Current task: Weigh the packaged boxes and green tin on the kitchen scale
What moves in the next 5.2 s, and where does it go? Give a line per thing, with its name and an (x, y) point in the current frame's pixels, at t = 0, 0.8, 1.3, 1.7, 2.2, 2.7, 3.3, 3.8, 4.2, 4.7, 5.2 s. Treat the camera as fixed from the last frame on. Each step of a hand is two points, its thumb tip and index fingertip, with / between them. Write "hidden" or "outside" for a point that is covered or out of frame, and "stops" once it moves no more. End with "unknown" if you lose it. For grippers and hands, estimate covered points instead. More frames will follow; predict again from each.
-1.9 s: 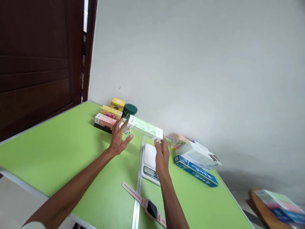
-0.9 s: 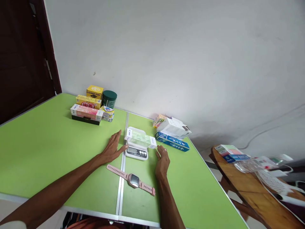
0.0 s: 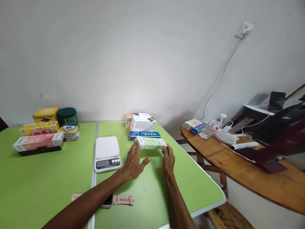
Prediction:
light green and white long box: (151, 143) (146, 134) stops
pink and white long box: (39, 141) (39, 141) (39, 141) (52, 144) (79, 135) (110, 146) (109, 145) (145, 130) stops
black R&O long box: (41, 151) (41, 151) (41, 151) (41, 151) (41, 151) (41, 151) (41, 151) (41, 151) (41, 151) (41, 151) (56, 150)
left hand: (150, 157)/(139, 141) (125, 148)/(117, 131) (22, 147)/(10, 150) (26, 147)/(37, 149) (57, 148)/(58, 139) (92, 157)/(89, 146) (95, 160)/(92, 147) (139, 139)/(131, 127) (142, 136)/(133, 125) (59, 148)/(40, 143) (49, 148)/(39, 149)
right hand: (164, 145)/(165, 142) (152, 139)/(158, 135) (66, 147)/(74, 138) (59, 146)/(66, 138) (90, 141)/(99, 131) (126, 145)/(126, 143) (123, 149)/(123, 142) (158, 131)/(155, 130) unknown

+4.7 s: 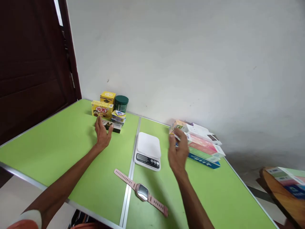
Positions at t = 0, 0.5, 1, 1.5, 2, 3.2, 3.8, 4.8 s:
black R&O long box: (110, 127) (109, 125) (132, 128) (151, 144) (151, 144) (209, 138) stops
left hand: (113, 125)/(101, 116) (104, 122)/(97, 119) (119, 134)/(114, 119) (133, 147)/(130, 132) (129, 143)/(126, 132) (208, 145)/(194, 128) (124, 130)/(119, 118) (115, 123)/(113, 119)
right hand: (171, 135)/(174, 129) (115, 126)/(119, 122) (143, 133)/(151, 130) (174, 153)/(173, 150) (176, 157)/(175, 153) (228, 143)/(232, 142) (193, 146)/(194, 139) (119, 126)/(122, 119)

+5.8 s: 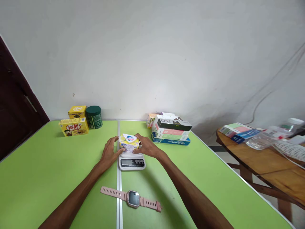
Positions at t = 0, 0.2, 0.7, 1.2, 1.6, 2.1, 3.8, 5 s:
yellow and white soap box stack: (129, 142) (130, 142) (130, 143) (136, 144) (185, 152) (191, 146) stops
yellow snack box with red lettering: (74, 127) (74, 127) (74, 127) (74, 127) (74, 127) (74, 127) (78, 139) (132, 143)
left hand: (123, 148)/(120, 139) (126, 147)/(124, 136) (125, 150)/(123, 136) (129, 149)/(129, 138) (179, 157)/(174, 146) (186, 152)/(181, 141) (82, 143)/(65, 140) (119, 159)/(110, 143)
right hand: (133, 153)/(133, 140) (134, 152)/(134, 139) (135, 152)/(136, 138) (140, 154)/(142, 144) (193, 161)/(188, 150) (197, 153)/(198, 147) (87, 153)/(90, 136) (146, 159)/(148, 146)

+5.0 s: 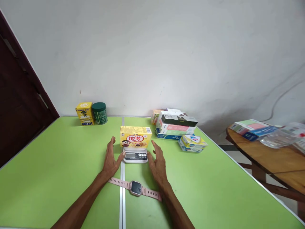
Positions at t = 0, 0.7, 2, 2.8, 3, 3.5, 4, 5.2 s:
yellow snack box with red lettering: (135, 137) (171, 142) (176, 141) stops
yellow cube box: (85, 114) (85, 114) (87, 114) (82, 122) (80, 133) (122, 130) (131, 130) (147, 135)
left hand: (123, 152)/(114, 137) (173, 167)/(159, 144) (94, 122)/(79, 119) (90, 131)/(73, 125) (88, 142)/(71, 135) (132, 142)/(115, 131) (142, 145)/(125, 129) (159, 155)/(151, 138)
right hand: (148, 152)/(151, 140) (180, 150)/(186, 142) (95, 145)/(96, 135) (93, 140)/(95, 130) (88, 148)/(89, 135) (131, 150)/(132, 133) (145, 151)/(144, 136) (161, 147)/(165, 135)

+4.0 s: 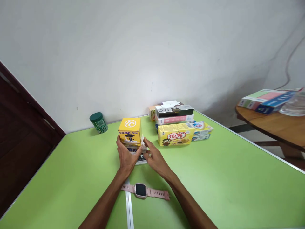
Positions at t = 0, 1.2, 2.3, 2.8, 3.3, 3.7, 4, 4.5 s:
yellow cube box: (130, 134) (147, 135) (220, 145) stops
round green tin: (99, 123) (99, 123) (99, 123) (99, 123) (99, 122) (98, 131) (97, 138) (129, 132)
left hand: (140, 146)/(121, 134) (149, 154)/(143, 138) (206, 170)/(183, 138) (108, 132)/(94, 131) (108, 127)/(97, 124) (106, 138)/(98, 135) (108, 145)/(98, 139) (137, 143)/(127, 136)
right hand: (144, 152)/(142, 137) (153, 145)/(157, 133) (234, 161)/(265, 151) (114, 165)/(113, 152) (103, 133)/(110, 132) (103, 135)/(108, 133) (101, 146)/(110, 138) (134, 143)/(138, 134)

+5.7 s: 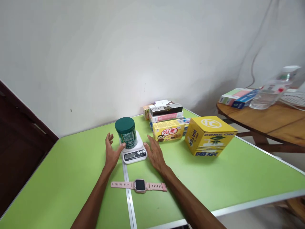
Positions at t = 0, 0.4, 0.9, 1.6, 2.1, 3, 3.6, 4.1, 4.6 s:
yellow cube box: (209, 136) (209, 136) (209, 136) (209, 136) (209, 136) (227, 158) (228, 176) (132, 133) (130, 133)
round green tin: (127, 133) (127, 132) (171, 139) (182, 137) stops
left hand: (123, 143)/(109, 133) (135, 138)/(124, 129) (182, 149)/(166, 135) (189, 148)/(169, 132) (186, 165)/(179, 151) (250, 197)/(202, 147) unknown
right hand: (145, 143)/(146, 136) (137, 147)/(138, 133) (178, 156)/(191, 141) (188, 158)/(187, 153) (213, 160)/(208, 158) (297, 177)/(252, 163) (248, 204)/(224, 175) unknown

